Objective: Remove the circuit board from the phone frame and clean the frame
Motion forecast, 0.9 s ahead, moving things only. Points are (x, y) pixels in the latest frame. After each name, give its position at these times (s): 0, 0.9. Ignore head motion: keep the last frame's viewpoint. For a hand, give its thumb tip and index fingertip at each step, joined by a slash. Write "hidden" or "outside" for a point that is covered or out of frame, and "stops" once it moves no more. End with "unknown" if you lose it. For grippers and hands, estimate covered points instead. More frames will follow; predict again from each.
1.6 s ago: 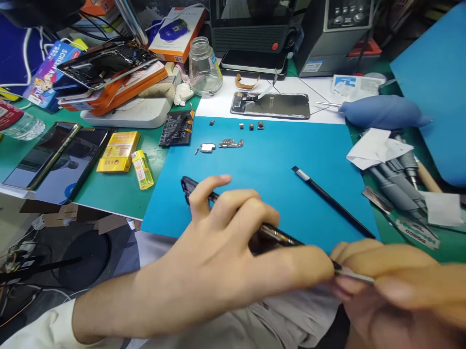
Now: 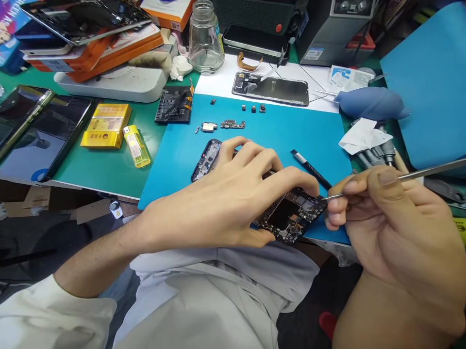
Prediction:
long metal tweezers: (404, 177) outside
left hand: (271, 217)/(309, 190) (260, 222)/(281, 155)
right hand: (376, 166)/(346, 189) (449, 177)/(412, 162)

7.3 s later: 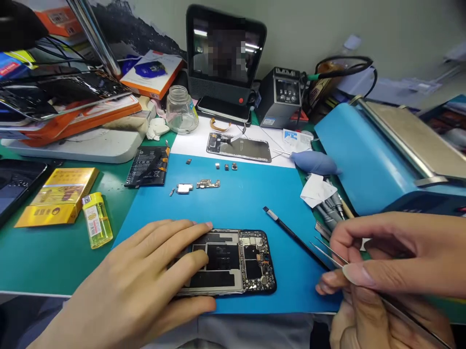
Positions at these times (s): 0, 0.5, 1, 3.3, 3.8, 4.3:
opened black phone frame: (222, 262) (217, 250) (209, 252) stops
long metal tweezers: (379, 294) (387, 252) hidden (301, 206) stops
left hand: (209, 293)/(203, 259) (217, 272)/(209, 239) outside/(196, 328) (179, 252)/(191, 243) (178, 254)/(194, 242) (184, 254)/(200, 244)
right hand: (403, 265)/(359, 272) (398, 301)/(419, 266) (262, 211)/(278, 201) unknown

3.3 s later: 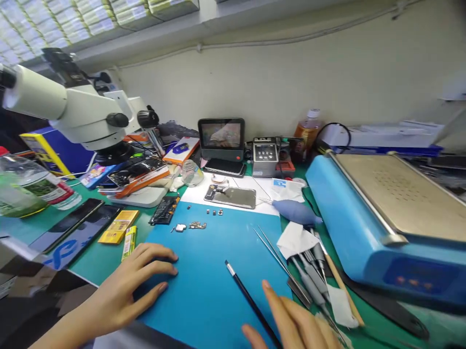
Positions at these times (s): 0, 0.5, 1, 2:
left hand: (162, 275)/(174, 272) (164, 280)/(176, 271) (164, 276)/(176, 272) (156, 276)/(165, 266)

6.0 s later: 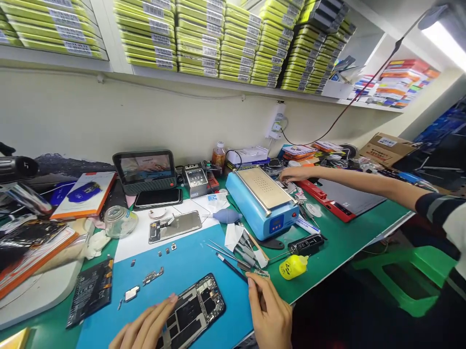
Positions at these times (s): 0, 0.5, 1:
opened black phone frame: hidden (189, 319) outside
right hand: (252, 279)/(247, 272) (203, 323)/(206, 295) (185, 345)/outside

